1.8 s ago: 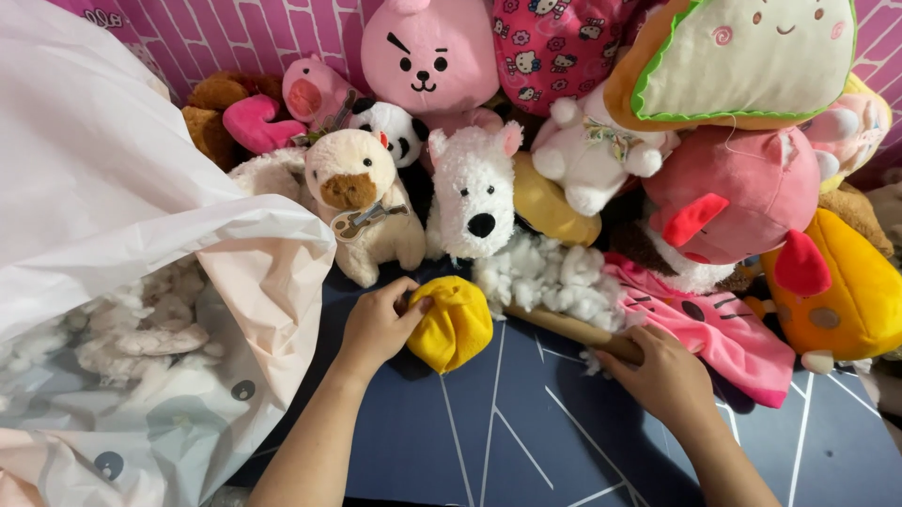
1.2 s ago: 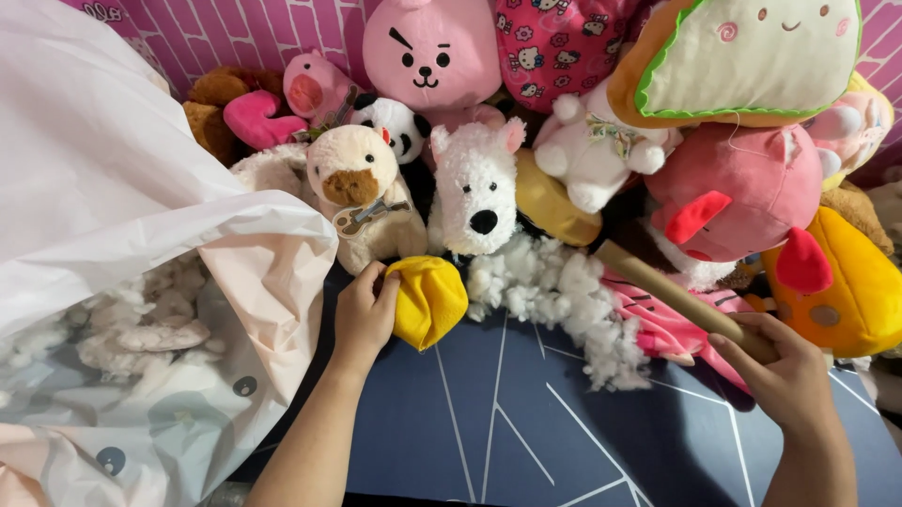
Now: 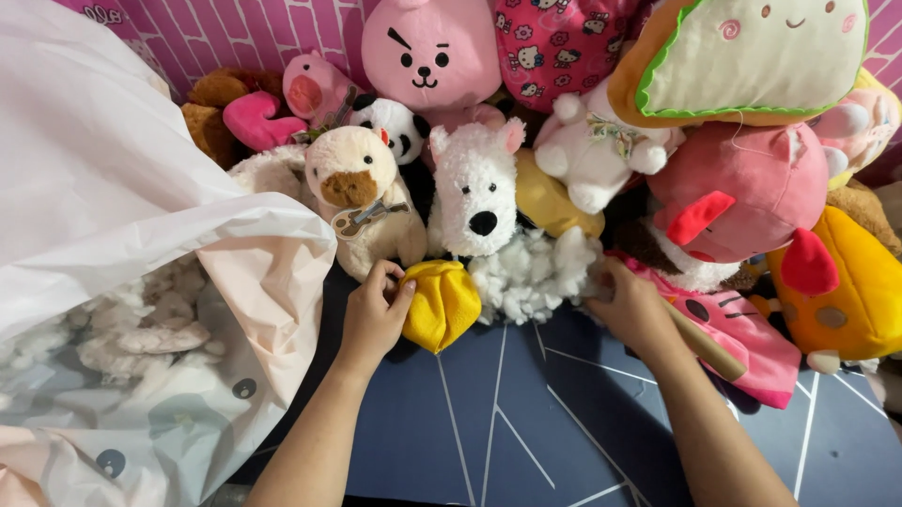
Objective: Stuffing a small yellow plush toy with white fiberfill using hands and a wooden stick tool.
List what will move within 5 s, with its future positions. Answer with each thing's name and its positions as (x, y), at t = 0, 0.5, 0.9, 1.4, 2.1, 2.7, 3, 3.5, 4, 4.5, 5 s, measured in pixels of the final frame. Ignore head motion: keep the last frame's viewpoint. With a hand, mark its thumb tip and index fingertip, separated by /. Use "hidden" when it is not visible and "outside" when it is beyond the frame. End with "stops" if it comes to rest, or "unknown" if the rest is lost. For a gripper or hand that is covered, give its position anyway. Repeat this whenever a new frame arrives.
small yellow plush toy: (441, 304) (449, 305) (448, 298) (447, 291) (447, 291) (447, 291) (456, 293) (456, 297) (474, 291) (479, 298) (479, 297)
clump of white fiberfill: (578, 268) (656, 263) (560, 329) (502, 352) (485, 319) (496, 340) (515, 335) (522, 325) (458, 333) (477, 349) (471, 352)
left hand: (412, 284)/(402, 280) (424, 290)/(407, 279) (435, 293)/(413, 290) (505, 372)/(499, 344) (457, 310)/(427, 313) (485, 354)/(484, 356) (446, 311)/(431, 311) (445, 299)/(433, 313) (457, 300)/(454, 314) (475, 318)/(466, 342) (465, 325)/(455, 331)
right hand: (584, 303)/(599, 268) (678, 273)/(671, 253) (566, 338)/(560, 334) (511, 353)/(515, 347) (508, 336)/(505, 321) (502, 351)/(493, 337) (513, 341)/(524, 342) (510, 329)/(523, 331) (467, 348)/(470, 342) (480, 330)/(492, 342) (474, 354)/(472, 327)

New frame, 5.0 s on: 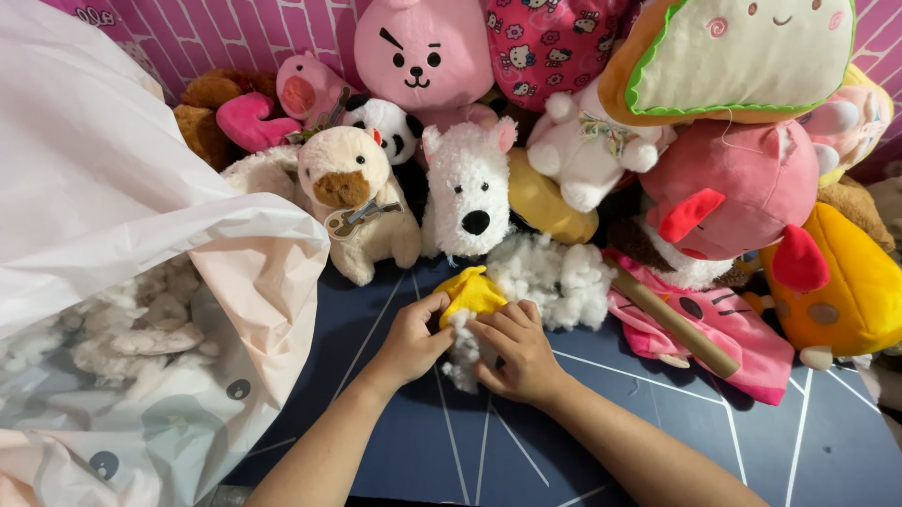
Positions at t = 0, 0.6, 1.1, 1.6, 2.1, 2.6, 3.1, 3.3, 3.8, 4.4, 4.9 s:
clump of white fiberfill: (464, 352) (466, 360) (461, 348) (464, 335) (460, 322) (471, 324) (460, 335) (463, 341) (478, 346) (456, 332) (471, 335)
left hand: (458, 325)/(448, 330) (467, 335)/(455, 333) (444, 315)/(429, 317) (442, 322)/(442, 308) (450, 324)/(456, 301) (457, 329)/(463, 309) (445, 324)/(457, 298) (451, 330)/(465, 314) (479, 341)/(473, 328) (440, 323)/(439, 293) (458, 335)/(460, 294)
right hand: (467, 353)/(464, 327) (483, 336)/(473, 333) (472, 364)/(474, 330) (476, 358)/(491, 354) (469, 341)/(475, 327) (489, 338)/(498, 310) (479, 337)/(460, 329) (486, 339)/(473, 338) (495, 326)/(491, 327) (453, 373)/(480, 281) (483, 338)/(467, 332)

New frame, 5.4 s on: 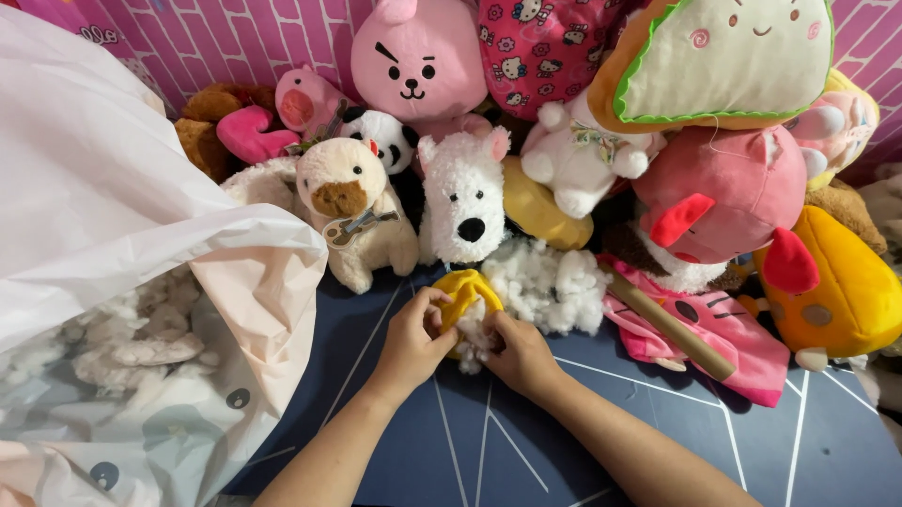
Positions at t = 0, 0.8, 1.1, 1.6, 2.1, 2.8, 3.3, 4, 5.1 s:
small yellow plush toy: (467, 303) (447, 302) (479, 304) (476, 303) stops
clump of white fiberfill: (474, 335) (474, 315) (482, 319) (476, 317) (479, 321) (478, 331) (477, 327) (477, 323) (472, 311)
left hand: (450, 330)/(446, 306) (457, 329)/(450, 339) (467, 331)/(460, 339) (461, 326)/(453, 332) (465, 332)/(457, 332) (465, 326)/(460, 331) (479, 339)/(476, 341) (465, 324)/(460, 328) (457, 317)/(455, 323)
right hand: (483, 344)/(490, 336) (482, 336)/(474, 325) (482, 338)/(481, 338) (480, 334)/(488, 329) (479, 335)/(472, 330) (462, 356)/(474, 289) (480, 330)/(476, 324) (485, 332)/(482, 324) (471, 353)/(461, 325)

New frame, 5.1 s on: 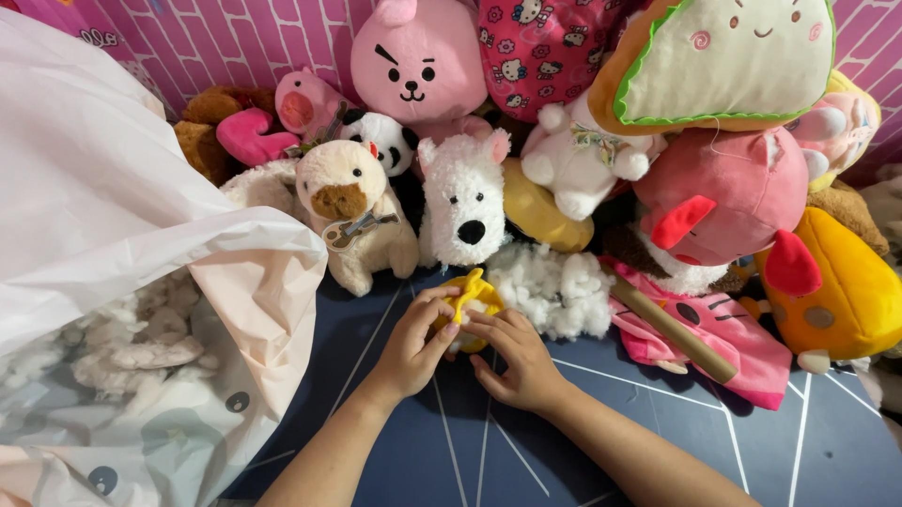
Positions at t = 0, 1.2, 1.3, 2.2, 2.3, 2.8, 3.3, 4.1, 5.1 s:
small yellow plush toy: (471, 307) (453, 301) (454, 301) (462, 307) (470, 309) (463, 307) (468, 309) (470, 305) (466, 320)
brown wooden stick tool: (669, 328) (738, 311) (719, 303) (502, 361) (502, 356) (562, 335) (502, 354) (516, 352) (552, 354)
clump of white fiberfill: (472, 313) (448, 304) (450, 304) (461, 308) (460, 309) (457, 312) hidden hidden hidden
left hand: (457, 319)/(454, 325) (424, 297)/(426, 302) (426, 298)/(428, 303) (439, 314)/(444, 322) (452, 322)/(456, 328) (436, 308)/(443, 314) (439, 310)/(455, 304) (444, 312)/(450, 317) (444, 311)/(433, 312)
right hand: (470, 355)/(460, 327) (751, 353)/(780, 338) (757, 358)/(794, 337) (509, 385)/(507, 355) (498, 376)/(496, 349) (593, 355)/(594, 330) (501, 374)/(498, 344) (521, 378)/(522, 347) (561, 368)/(560, 344)

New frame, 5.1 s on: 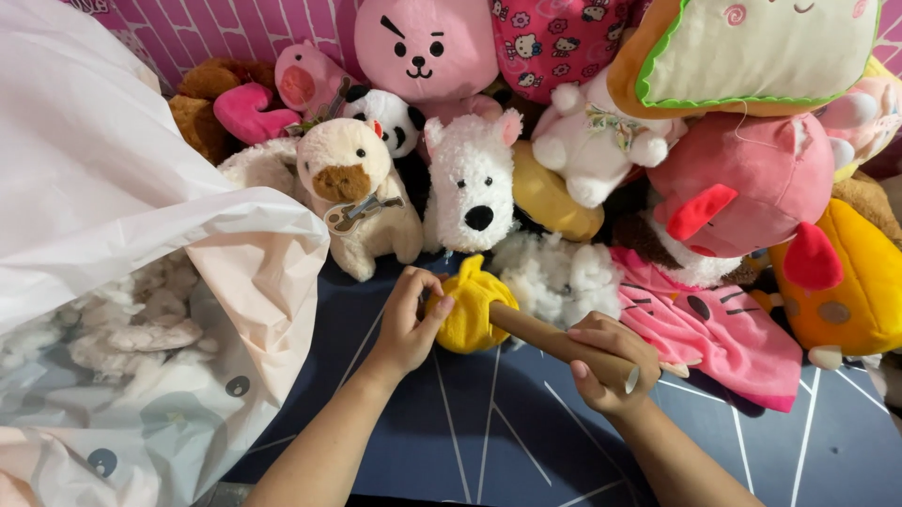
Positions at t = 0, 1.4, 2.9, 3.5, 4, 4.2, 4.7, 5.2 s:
small yellow plush toy: (472, 307) (475, 284) (467, 280) (470, 281) (465, 279) (473, 291) (467, 287) (471, 282)
brown wooden stick tool: (564, 346) (538, 355) (522, 360) (516, 340) (533, 350) (533, 344) (516, 355) (512, 352)
left hand: (450, 297)/(438, 298) (458, 304)/(449, 308) (471, 313)/(450, 312) (470, 315)/(461, 327) (461, 306)/(457, 315) (453, 311)/(450, 327) (458, 322)/(446, 341) (456, 306)/(452, 323)
right hand: (570, 360)/(569, 334) (555, 383)/(554, 359) (521, 393)/(524, 373) (500, 350)/(505, 335) (534, 370)/(538, 352) (544, 358)/(544, 341) (509, 364)/(509, 346) (506, 369)/(509, 351)

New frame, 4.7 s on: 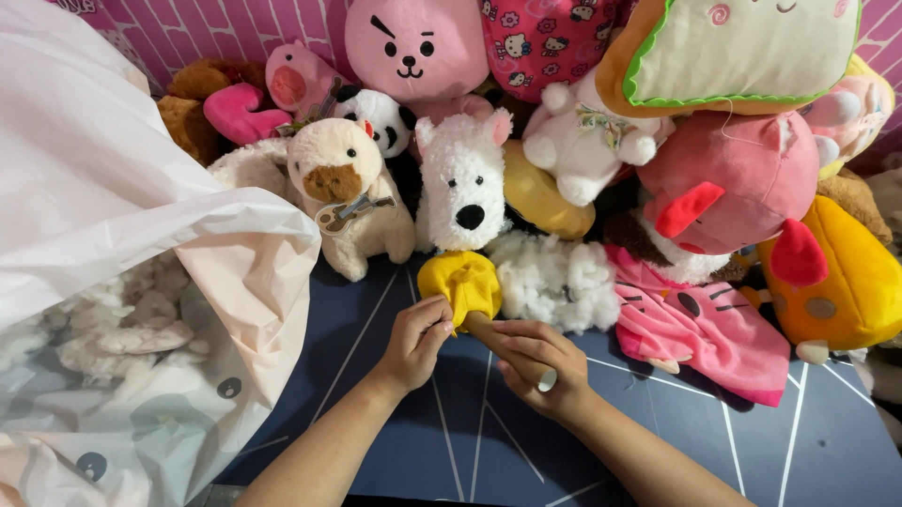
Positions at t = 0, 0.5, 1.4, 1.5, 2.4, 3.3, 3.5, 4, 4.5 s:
brown wooden stick tool: (509, 352) (505, 349) (510, 348) (510, 341) (674, 280) (645, 288) stops
loose tuft of white fiberfill: (591, 284) (591, 284) (591, 284) (591, 284) (591, 284) (572, 266) (585, 269) (591, 262) (602, 288)
left hand: (451, 320)/(440, 339) (449, 305)/(445, 321) (469, 321)/(465, 340) (448, 302)/(447, 319) (437, 302)/(430, 316) (428, 297)/(433, 303) (432, 299)/(435, 306) (437, 311)/(437, 321) (437, 311)/(437, 321)
right hand: (501, 361)/(501, 343) (499, 367)/(501, 348) (485, 349)/(478, 333) (504, 353)/(497, 344) (682, 316)/(692, 304) (565, 314)/(559, 283) (576, 290)/(588, 281) (583, 323)/(578, 297) (625, 281)/(627, 277)

